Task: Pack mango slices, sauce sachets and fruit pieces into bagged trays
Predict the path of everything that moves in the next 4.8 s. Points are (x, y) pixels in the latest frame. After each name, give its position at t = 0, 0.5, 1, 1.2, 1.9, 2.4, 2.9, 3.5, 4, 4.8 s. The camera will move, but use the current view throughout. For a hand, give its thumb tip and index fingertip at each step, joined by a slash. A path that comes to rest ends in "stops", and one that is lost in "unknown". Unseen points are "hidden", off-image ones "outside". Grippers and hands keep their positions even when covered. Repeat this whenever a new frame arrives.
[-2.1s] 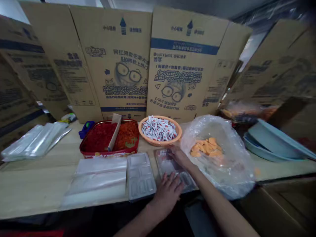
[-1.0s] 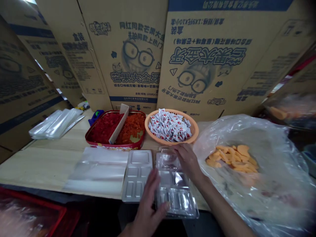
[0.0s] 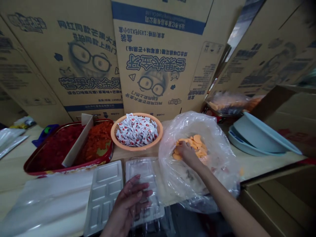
clear compartment tray: (151, 206) (152, 215) (147, 210) (148, 207) (145, 209) (145, 224) (140, 228) (131, 223) (124, 217) (97, 197)
mango slice: (178, 155) (179, 160) (145, 163) (141, 167) (150, 173) (157, 187) (149, 191) (142, 185) (136, 179) (104, 168)
mango slice: hidden hidden (177, 160) (177, 160) (179, 155) (146, 186) (140, 189) (134, 181) (127, 181) (90, 174)
left hand: (142, 190)/(139, 176) (154, 197)/(150, 178) (149, 195)/(140, 174) (153, 197)/(140, 172) (142, 201)/(138, 177) (145, 217)/(146, 193) (139, 217)/(140, 187) (131, 214)/(132, 182) (124, 213)/(127, 182) (90, 208)/(92, 177)
right hand: (180, 150)/(176, 148) (180, 156)/(179, 153) (151, 163)/(153, 163) (144, 168)/(146, 172) (184, 157)/(180, 155) (145, 176)/(140, 182) (144, 184)/(142, 186) (145, 181)/(143, 180) (137, 186)/(134, 194) (134, 137)/(135, 139)

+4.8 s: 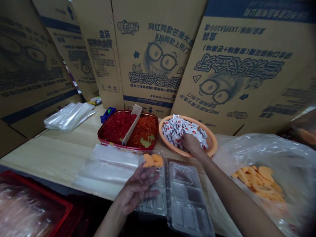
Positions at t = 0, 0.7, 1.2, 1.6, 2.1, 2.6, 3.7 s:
clear compartment tray: (153, 183) (152, 189) (149, 187) (140, 186) (133, 185) (121, 186) (89, 173)
mango slice: (157, 160) (153, 164) (149, 162) (142, 161) (132, 161) (123, 162) (84, 157)
mango slice: (149, 161) (146, 166) (139, 164) (131, 163) (121, 163) (110, 165) (70, 163)
white and red sauce sachet: hidden (148, 182) (140, 181) (133, 180) (122, 181) (112, 184) (77, 177)
white and red sauce sachet: hidden (153, 184) (153, 208) (144, 209) (136, 190) (130, 175) (93, 167)
left hand: (146, 190)/(146, 162) (145, 200)/(148, 167) (137, 199)/(142, 167) (129, 197)/(131, 165) (118, 200)/(122, 166) (105, 205)/(110, 166) (74, 192)/(75, 164)
right hand: (182, 139)/(181, 141) (152, 173)/(152, 178) (155, 174)/(156, 175) (146, 216)/(136, 205) (136, 188)/(133, 179) (132, 170)/(133, 175) (115, 142)/(117, 141)

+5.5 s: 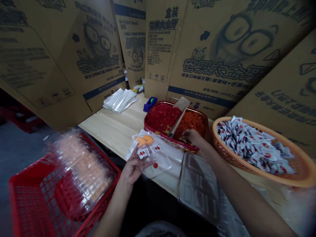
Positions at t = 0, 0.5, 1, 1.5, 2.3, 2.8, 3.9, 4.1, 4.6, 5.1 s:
clear compartment tray: (151, 155) (154, 155) (155, 155) (154, 155) (151, 158) (151, 159) (158, 164) (154, 164) (158, 168) (156, 170)
mango slice: (148, 140) (149, 139) (149, 139) (148, 140) (147, 142) (148, 142) (155, 146) (153, 146) (157, 150) (155, 151)
mango slice: (141, 141) (142, 141) (142, 141) (141, 142) (139, 144) (140, 144) (147, 147) (145, 147) (149, 151) (147, 152)
white and red sauce sachet: (144, 153) (145, 152) (145, 153) (145, 153) (143, 155) (144, 156) (150, 161) (146, 161) (150, 165) (147, 167)
white and red sauce sachet: (156, 148) (159, 147) (158, 148) (157, 148) (155, 150) (156, 151) (163, 157) (160, 157) (165, 161) (162, 163)
red fruit piece: (156, 165) (158, 164) (158, 164) (157, 165) (156, 168) (157, 168) (163, 175) (160, 176) (163, 180) (160, 183)
orange fruit pieces: hidden (171, 157) (169, 159) (165, 161) (165, 163) (165, 164) (173, 172) (169, 172) (173, 177) (170, 179)
left hand: (143, 163)/(140, 143) (146, 163)/(142, 143) (146, 164)/(142, 144) (145, 164)/(141, 144) (144, 166)/(140, 145) (144, 167)/(141, 147) (149, 173)/(147, 150) (147, 172)/(145, 151) (149, 176)/(147, 153) (147, 178)/(144, 153)

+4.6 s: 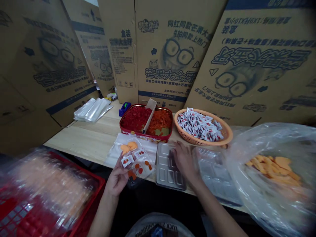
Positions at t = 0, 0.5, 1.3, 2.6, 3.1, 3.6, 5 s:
clear compartment tray: (135, 161) (134, 163) (140, 173) (177, 169) (174, 171) (174, 184) (175, 146)
mango slice: (132, 146) (131, 148) (136, 153) (184, 148) (185, 147) (176, 154) (193, 130)
mango slice: (125, 149) (123, 151) (131, 154) (175, 145) (175, 144) (165, 155) (183, 124)
white and red sauce sachet: (127, 161) (125, 163) (133, 169) (170, 160) (168, 163) (165, 179) (171, 136)
white and red sauce sachet: (140, 154) (138, 156) (146, 164) (186, 166) (185, 169) (183, 178) (186, 147)
red fruit piece: (140, 170) (138, 173) hidden (174, 183) (171, 189) (176, 208) (167, 157)
orange fruit pieces: (148, 165) (146, 167) (153, 179) (186, 190) (183, 194) (188, 205) (177, 163)
clear plastic tray lid: (171, 167) (169, 167) (145, 177) (177, 169) (174, 171) (174, 184) (176, 147)
clear plastic bag: (133, 155) (133, 155) (133, 155) (135, 155) (154, 154) (155, 180) (160, 187)
left hand: (127, 170)/(124, 152) (126, 173)/(122, 153) (126, 166)/(131, 156) (139, 150)/(140, 149) (147, 152)/(148, 152) (151, 156)/(154, 155) (146, 168)/(145, 172)
right hand: (176, 149)/(174, 143) (170, 146)/(168, 143) (132, 145)/(135, 147) (186, 157)/(184, 153) (187, 157)/(184, 150) (181, 165)/(178, 160) (192, 139)/(193, 135)

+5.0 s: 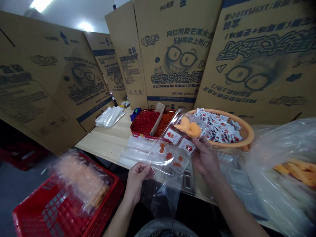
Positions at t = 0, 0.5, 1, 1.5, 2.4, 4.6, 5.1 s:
clear compartment tray: (177, 146) (165, 155) (157, 172) (129, 207) (96, 208) hidden hidden
mango slice: (194, 130) (174, 137) (161, 151) (135, 191) hidden hidden hidden
mango slice: (183, 124) (163, 135) (151, 151) (125, 195) hidden hidden hidden
white and red sauce sachet: (172, 136) (156, 150) (149, 168) (120, 213) hidden hidden hidden
white and red sauce sachet: (188, 146) (173, 156) (164, 171) (135, 209) hidden hidden hidden
orange fruit pieces: (178, 162) (169, 174) (164, 195) hidden hidden hidden hidden
clear plastic tray lid: (177, 146) (165, 155) (157, 172) (129, 207) (96, 208) hidden hidden
clear plastic bag: (163, 184) (162, 172) (157, 179) (128, 207) (94, 209) hidden hidden
clear compartment tray: (237, 181) (237, 181) (237, 181) (237, 181) (237, 181) (237, 181) (223, 188)
left hand: (150, 165)/(150, 170) (152, 166)/(153, 164) (146, 169)/(149, 166) (123, 188)/(128, 177) (93, 214)/(74, 200) unknown
right hand: (193, 138)/(195, 135) (174, 145)/(173, 140) (164, 153)/(166, 138) (134, 183)/(135, 182) (102, 193)/(108, 193) (231, 158)/(225, 151) (212, 158)/(209, 157)

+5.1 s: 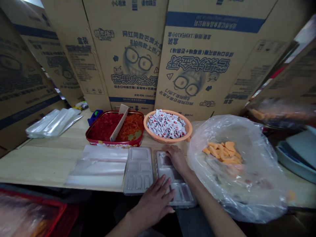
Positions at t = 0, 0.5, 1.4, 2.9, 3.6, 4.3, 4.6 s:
clear compartment tray: (174, 178) (171, 177) (202, 206) (185, 203) (145, 182) (113, 183) (106, 174)
mango slices: hidden hidden (211, 161) (191, 173) (148, 160) (110, 161) (104, 155)
left hand: (173, 214)/(179, 191) (166, 178)/(159, 160) (197, 192)/(189, 168) (172, 193)/(179, 171) (141, 184)/(145, 162) (107, 179)/(113, 159) (96, 180)/(98, 159)
right hand: (166, 153)/(165, 153) (172, 147)/(169, 142) (217, 155)/(215, 154) (196, 166)/(188, 168) (157, 160)/(152, 158) (111, 162)/(111, 166) (105, 135)/(103, 135)

